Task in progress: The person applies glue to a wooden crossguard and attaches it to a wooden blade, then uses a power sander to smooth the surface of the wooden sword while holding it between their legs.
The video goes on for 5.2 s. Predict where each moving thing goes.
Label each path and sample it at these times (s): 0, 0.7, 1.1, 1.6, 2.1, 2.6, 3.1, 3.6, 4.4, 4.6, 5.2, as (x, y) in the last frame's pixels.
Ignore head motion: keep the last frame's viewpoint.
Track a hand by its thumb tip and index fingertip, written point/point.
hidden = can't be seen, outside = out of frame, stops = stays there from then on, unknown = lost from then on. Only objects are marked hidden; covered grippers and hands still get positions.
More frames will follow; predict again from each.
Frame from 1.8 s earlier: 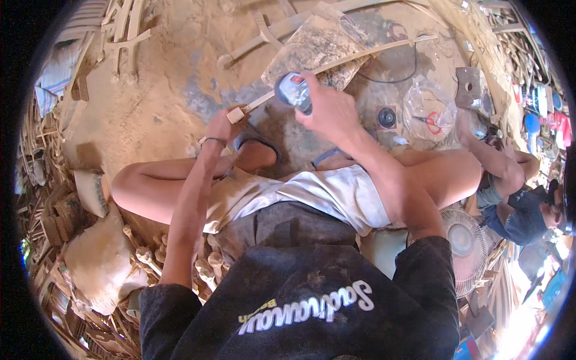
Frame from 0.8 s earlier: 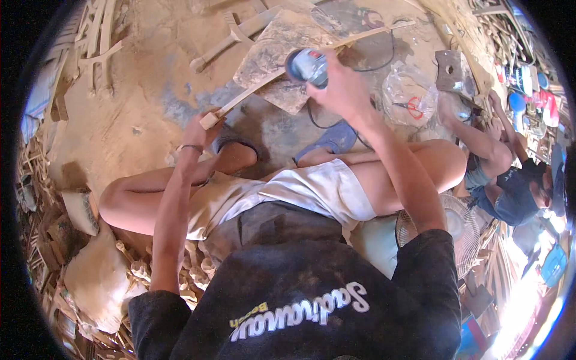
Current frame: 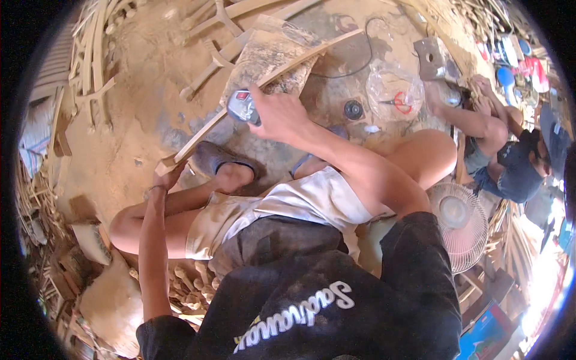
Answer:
wooden sword with crossguard: (248, 94) (246, 96) (227, 97) (219, 100) (216, 103) (217, 103) (215, 107) (213, 101) (233, 94) (245, 90) (259, 86)
blue angle grinder sander: (256, 112) (367, 68) (290, 87) (360, 61) (311, 70) (366, 68) (363, 73) (369, 70) (374, 72) (349, 84) (284, 97)
left hand: (186, 160)/(182, 154) (182, 161)/(179, 153) (161, 173)/(157, 166) (155, 175)/(152, 167) (150, 178)/(146, 169) (151, 176)/(149, 167) (153, 176)/(150, 168) (147, 174)/(143, 165) (167, 161)/(158, 150) (196, 159)/(185, 149) (220, 141)/(215, 132)
right hand: (253, 124)/(258, 93) (349, 55)/(374, 43) (284, 96)/(300, 71) (341, 48)/(365, 35) (303, 77)/(322, 54) (345, 51)/(368, 42) (341, 53)/(361, 49) (349, 44)/(360, 56) (363, 38)/(381, 35) (337, 54)/(364, 41) (272, 111)/(283, 70)

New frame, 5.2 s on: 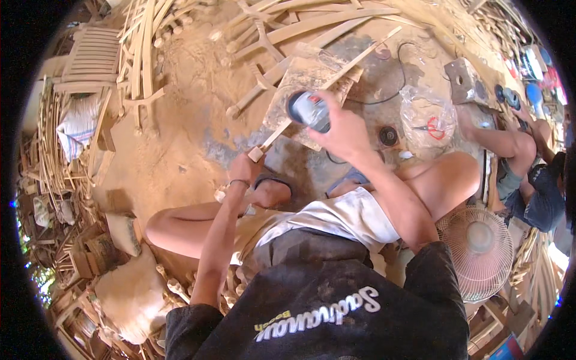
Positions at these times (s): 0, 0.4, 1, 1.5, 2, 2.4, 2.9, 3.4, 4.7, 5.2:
wooden sword with crossguard: (301, 110) (297, 107) (301, 108) (299, 115) (295, 116) (285, 113) (288, 116) (274, 121) (259, 129) (261, 130)
blue angle grinder sander: (322, 121) (284, 152) (295, 148) (313, 132) (368, 96) (318, 116) (363, 91) (371, 96) (332, 106) (397, 100)
left hand: (264, 158)/(260, 149) (259, 158)/(256, 154) (263, 160)/(261, 152) (264, 160)/(262, 150) (261, 161)/(261, 150) (237, 167)/(236, 158) (232, 173)/(231, 164) (218, 175)/(218, 165) (187, 189)/(187, 178) (188, 185)/(189, 174)
right hand: (312, 132)/(322, 96) (280, 167)/(274, 132) (288, 163)/(285, 131) (310, 144)/(313, 113) (350, 93)/(366, 69) (315, 123)/(325, 96) (351, 92)/(373, 77) (353, 90)/(372, 73) (328, 112)/(351, 91) (376, 84)/(404, 75)

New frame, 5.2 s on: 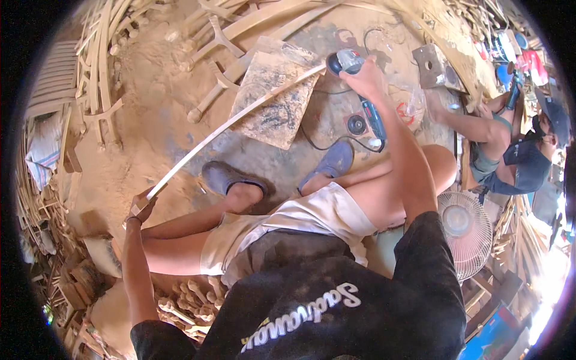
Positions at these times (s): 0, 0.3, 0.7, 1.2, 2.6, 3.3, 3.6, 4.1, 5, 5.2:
wooden sword with crossguard: (220, 130) (214, 129) (219, 126) (223, 125) (255, 138) (255, 139) (257, 139) (258, 140) (257, 132) (255, 128)
blue angle grinder sander: (362, 88) (350, 90) (356, 89) (362, 94) (365, 131) (345, 138) (354, 132) (373, 124) (325, 151) (357, 152)
left hand: (155, 199)/(154, 188) (152, 199)/(151, 188) (152, 198)/(151, 186) (155, 198)/(155, 186) (233, 170)/(224, 164) (229, 169)/(220, 160) (231, 169)/(221, 159) (233, 169)/(223, 163) (234, 166)/(226, 150) (230, 158)/(227, 142)
right hand: (339, 73)/(369, 62) (330, 77)/(358, 64) (335, 75)/(359, 68) (342, 75)/(353, 83) (374, 101)/(363, 113) (360, 104)/(345, 118) (363, 97)/(351, 111) (370, 88)/(366, 104) (346, 121)/(331, 131) (383, 122)/(365, 126)

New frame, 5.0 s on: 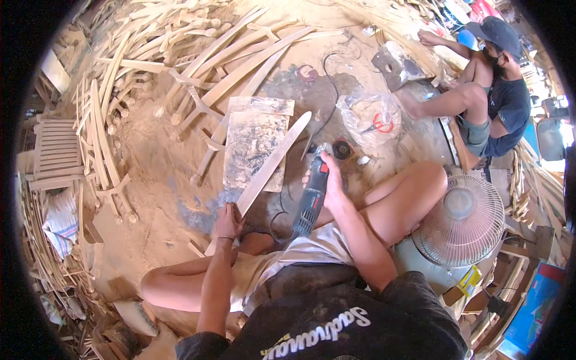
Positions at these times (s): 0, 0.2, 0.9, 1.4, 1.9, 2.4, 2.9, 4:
wooden sword with crossguard: (256, 184) (254, 180) (238, 191) (239, 192) (240, 191) (239, 190) stops
blue angle grinder sander: (315, 184) (343, 177) (358, 167) (337, 149) (302, 159) (302, 161) (325, 147) (344, 147)
left hand: (243, 217)/(233, 205) (238, 212)/(232, 198) (228, 204)/(224, 215) (224, 215)/(219, 211) (223, 216)/(218, 214) (221, 216)/(217, 214) stops
right hand: (326, 152)/(315, 166) (357, 142)/(344, 151) (358, 133)/(355, 142) (316, 144)/(328, 114) (296, 166)/(296, 137) (297, 171)/(297, 138) (310, 148)/(319, 120) (320, 127)/(332, 115)

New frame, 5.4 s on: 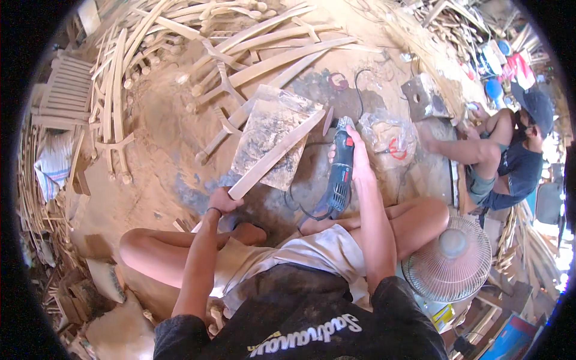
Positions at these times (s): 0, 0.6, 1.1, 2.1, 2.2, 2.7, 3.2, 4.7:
wooden sword with crossguard: (256, 172) (256, 176) (154, 120) (261, 135) (257, 136) stops
blue angle grinder sander: (342, 160) (313, 188) (367, 155) (388, 161) (376, 163) (354, 162) (320, 176) (302, 183)
left hand: (243, 200)/(236, 193) (244, 206)/(233, 195) (175, 120)/(151, 126) (289, 150)/(279, 130) (282, 150)/(275, 131) (274, 151)/(271, 133) (273, 148)/(268, 130) (271, 143)/(266, 126)
right hand: (350, 126)/(339, 140) (330, 162)/(314, 170) (376, 128)/(373, 129) (386, 139)/(400, 125) (366, 144)/(385, 125) (337, 156)/(358, 126) (310, 181)/(318, 145) (299, 195)/(297, 161)

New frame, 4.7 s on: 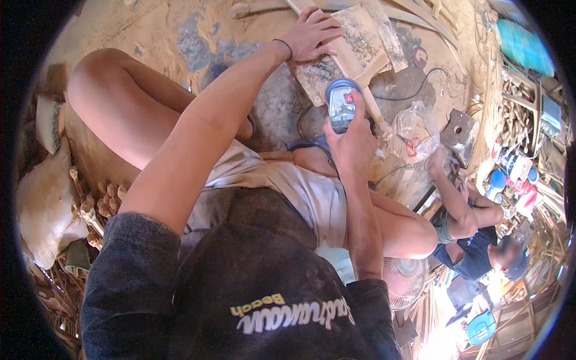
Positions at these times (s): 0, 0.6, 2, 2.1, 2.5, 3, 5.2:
blue angle grinder sander: (344, 115) (344, 115) (349, 113) (350, 113) (358, 112) (355, 111) (425, 148)
right hand: (329, 123)/(358, 93) (332, 123)/(359, 94) (337, 120)/(365, 92) (338, 120)/(365, 93) (345, 117)/(376, 91) (342, 117)/(371, 91) (419, 132)/(459, 135)

